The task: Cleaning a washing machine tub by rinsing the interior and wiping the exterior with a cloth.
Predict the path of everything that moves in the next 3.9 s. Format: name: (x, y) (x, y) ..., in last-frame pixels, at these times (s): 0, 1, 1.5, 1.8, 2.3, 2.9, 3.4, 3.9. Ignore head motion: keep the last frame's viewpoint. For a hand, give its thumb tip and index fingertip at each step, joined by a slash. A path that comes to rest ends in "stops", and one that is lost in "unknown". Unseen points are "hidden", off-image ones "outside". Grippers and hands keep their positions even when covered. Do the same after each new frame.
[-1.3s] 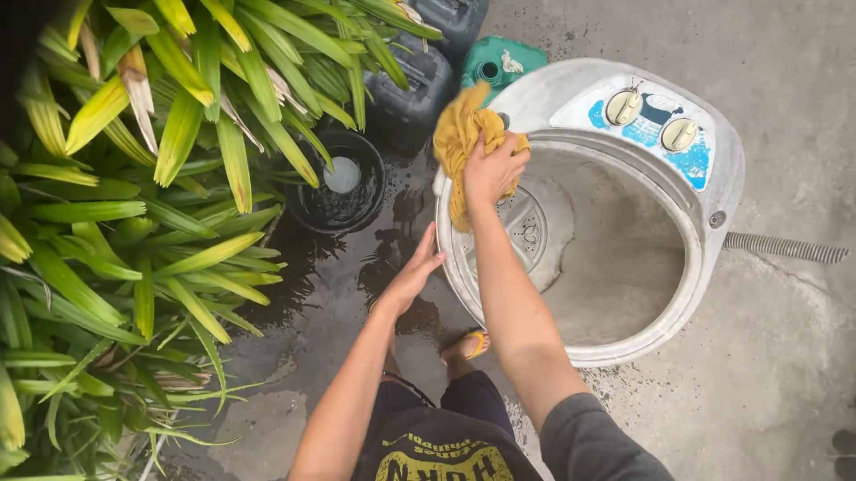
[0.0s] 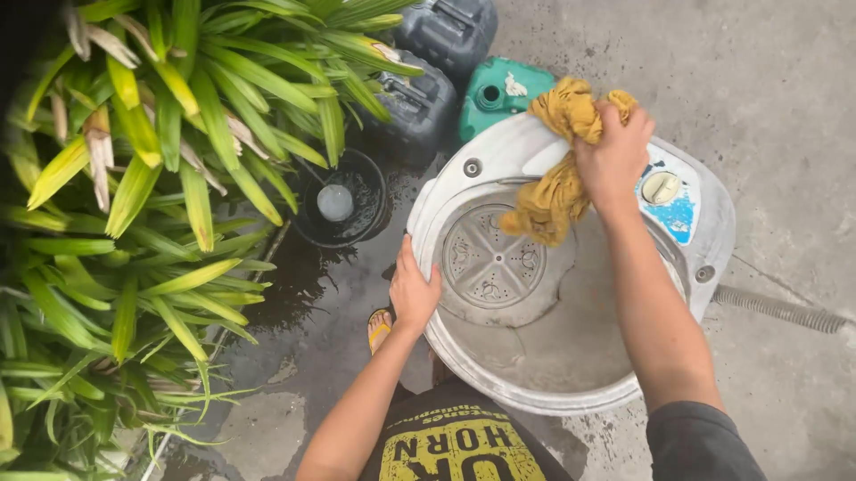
yellow cloth: (567, 154) (626, 153) (632, 144) (617, 147) (683, 232) (695, 276) (684, 177) (702, 241)
left hand: (435, 269)/(405, 236) (451, 224)/(441, 171) (442, 224)/(434, 172) (442, 224)/(433, 172) (450, 215)/(441, 161) (455, 216)/(445, 161) (445, 216)/(438, 163) (445, 218)/(437, 167)
right hand: (577, 139)/(595, 105) (575, 133)/(601, 118) (610, 157)/(633, 126) (580, 141)/(587, 119) (709, 212)/(743, 210) (689, 279)/(711, 263) (672, 142)/(694, 122) (698, 227)/(721, 214)

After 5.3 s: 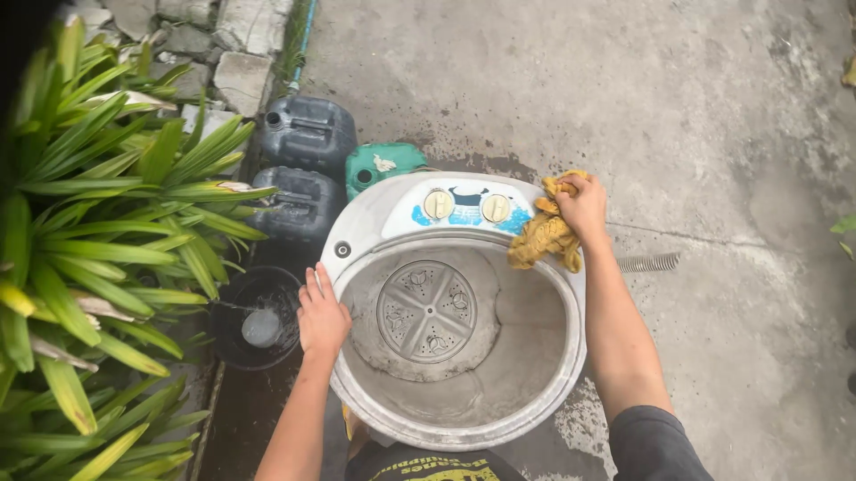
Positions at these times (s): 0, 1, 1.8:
yellow cloth: (552, 224) (501, 190) (471, 217)
right hand: (557, 184)/(556, 172) (501, 165)/(499, 151) (471, 203)/(474, 182)

